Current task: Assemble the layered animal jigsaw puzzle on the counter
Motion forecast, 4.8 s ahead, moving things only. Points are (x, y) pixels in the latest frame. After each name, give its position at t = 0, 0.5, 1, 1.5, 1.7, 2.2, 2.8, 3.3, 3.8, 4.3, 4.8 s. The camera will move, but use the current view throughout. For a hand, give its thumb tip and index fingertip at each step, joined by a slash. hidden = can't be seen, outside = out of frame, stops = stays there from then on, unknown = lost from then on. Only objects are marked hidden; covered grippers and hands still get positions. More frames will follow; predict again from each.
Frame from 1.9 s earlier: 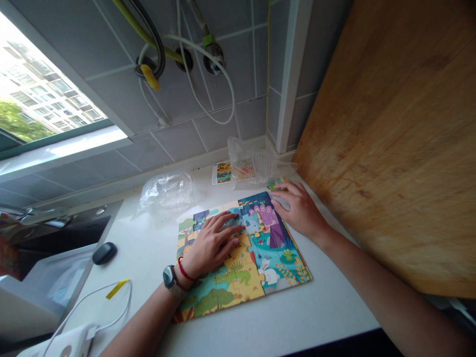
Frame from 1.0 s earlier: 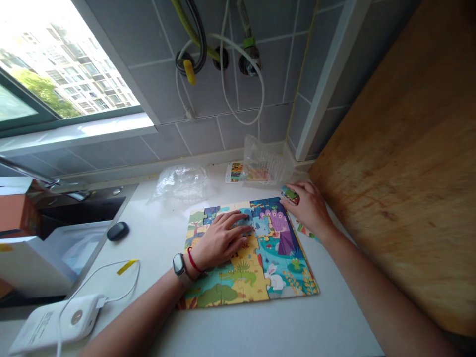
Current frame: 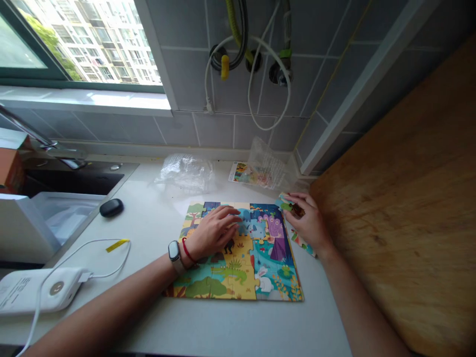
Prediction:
green and sky-blue puzzle piece: (286, 203) (245, 222) (228, 217) (213, 212) stops
left hand: (237, 225)/(243, 223) (239, 233)/(244, 208) (229, 226)/(234, 212) (208, 215)/(214, 212) stops
right hand: (285, 208)/(282, 198) (252, 233)/(243, 216) (247, 240)/(243, 214) (246, 242)/(242, 226) stops

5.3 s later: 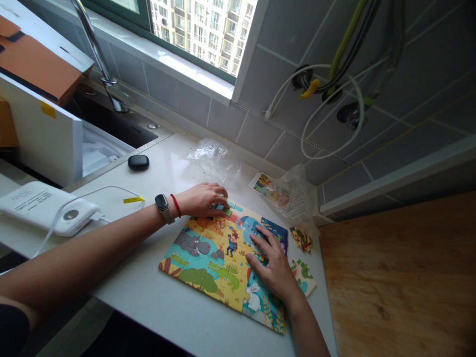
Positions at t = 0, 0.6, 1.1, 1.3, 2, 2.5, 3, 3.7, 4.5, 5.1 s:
green and sky-blue puzzle piece: (224, 208) (224, 206) (225, 206) (224, 204) (226, 204) (220, 203) (219, 202) (235, 193) (264, 238) (284, 239)
left hand: (224, 214)/(227, 209) (221, 214)/(235, 201) (212, 204)/(236, 199) (218, 202)/(232, 195) (223, 197)/(232, 189) (223, 189)/(227, 190) (216, 208)/(229, 196) (231, 194)/(226, 192) (247, 248)/(244, 249) (244, 252)/(243, 257)
right hand: (249, 252)/(249, 235) (249, 253)/(249, 236) (249, 253)/(249, 236) (250, 253)/(249, 236) (249, 253)/(249, 235) (249, 252)/(248, 236) (249, 253)/(249, 235) (253, 250)/(252, 234) (272, 239)/(266, 235) (292, 236)/(291, 225)

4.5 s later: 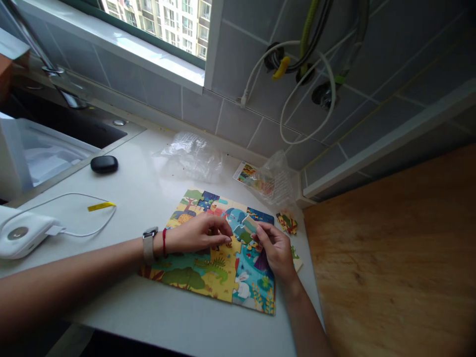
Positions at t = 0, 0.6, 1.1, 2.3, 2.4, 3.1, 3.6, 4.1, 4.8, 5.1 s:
green and sky-blue puzzle piece: (249, 227) (271, 225) (272, 228) (255, 218) stops
right hand: (256, 227)/(252, 224) (277, 221)/(276, 211) (267, 234)/(268, 218) (261, 210)/(257, 208) (261, 210)/(257, 208) (259, 212)/(252, 209) (258, 210)/(251, 208) (250, 213)/(246, 210) (249, 218)/(242, 209) (249, 221)/(243, 212)

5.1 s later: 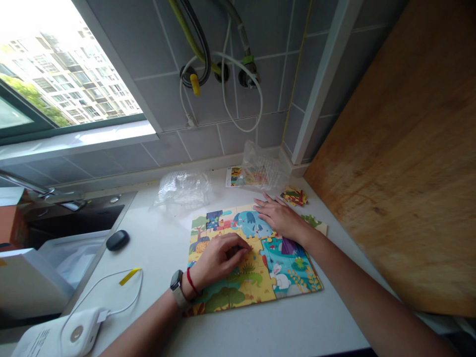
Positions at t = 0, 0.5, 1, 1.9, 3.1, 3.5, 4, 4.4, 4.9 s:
yellow puzzle piece with tree: (293, 195) (289, 196) (293, 196) (259, 219) (241, 230) (272, 210) (279, 209) (277, 207) (281, 220)
left hand: (246, 249)/(250, 252) (245, 251)/(250, 254) (246, 252)/(250, 255) (246, 254)/(250, 257) (240, 245)/(239, 221) (245, 251)/(245, 233) stops
right hand: (260, 216)/(250, 212) (286, 187)/(283, 190) (287, 199)/(288, 188) (263, 228)/(258, 212) (248, 230)/(248, 214) (274, 203)/(275, 197) (279, 200)/(281, 196) (280, 197)/(284, 195) (276, 208)/(284, 208)

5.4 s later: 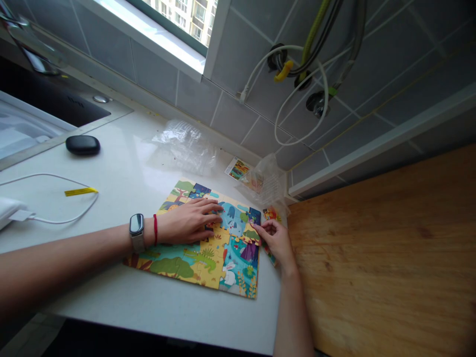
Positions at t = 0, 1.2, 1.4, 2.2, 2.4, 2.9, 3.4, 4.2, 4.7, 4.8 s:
green foliage puzzle piece: (273, 249) (273, 249) (273, 249) (273, 249) (273, 249) (272, 252) (282, 254) (279, 248) (274, 246) (274, 246)
cream and teal puzzle piece: (271, 255) (271, 255) (271, 255) (271, 255) (271, 255) (271, 255) (273, 266) (270, 296) stops
left hand: (215, 234)/(222, 223) (215, 233)/(222, 224) (214, 233)/(221, 224) (220, 248)/(232, 229) (242, 245)/(253, 233) (264, 265)/(277, 250) (285, 257)/(278, 248) (273, 254)/(278, 249) (266, 246)/(281, 244) (270, 249)/(279, 241)
right hand: (254, 225)/(262, 229) (268, 252)/(274, 241) (269, 252)/(272, 243) (271, 280)/(270, 267) (272, 284)/(271, 270) (274, 288)/(268, 275) (274, 288)/(273, 271) (279, 289)/(271, 282) (272, 286)/(265, 284) (272, 286)/(265, 283)

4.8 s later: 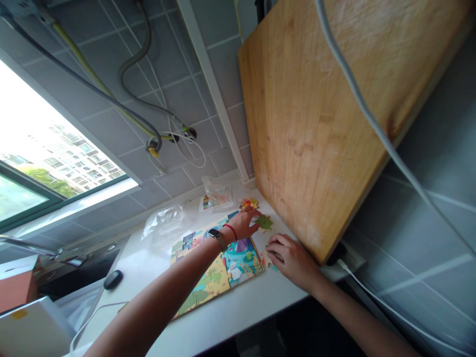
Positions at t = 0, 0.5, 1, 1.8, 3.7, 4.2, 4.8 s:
green foliage puzzle piece: (263, 222) (266, 224) (252, 221) (233, 217) (236, 217) stops

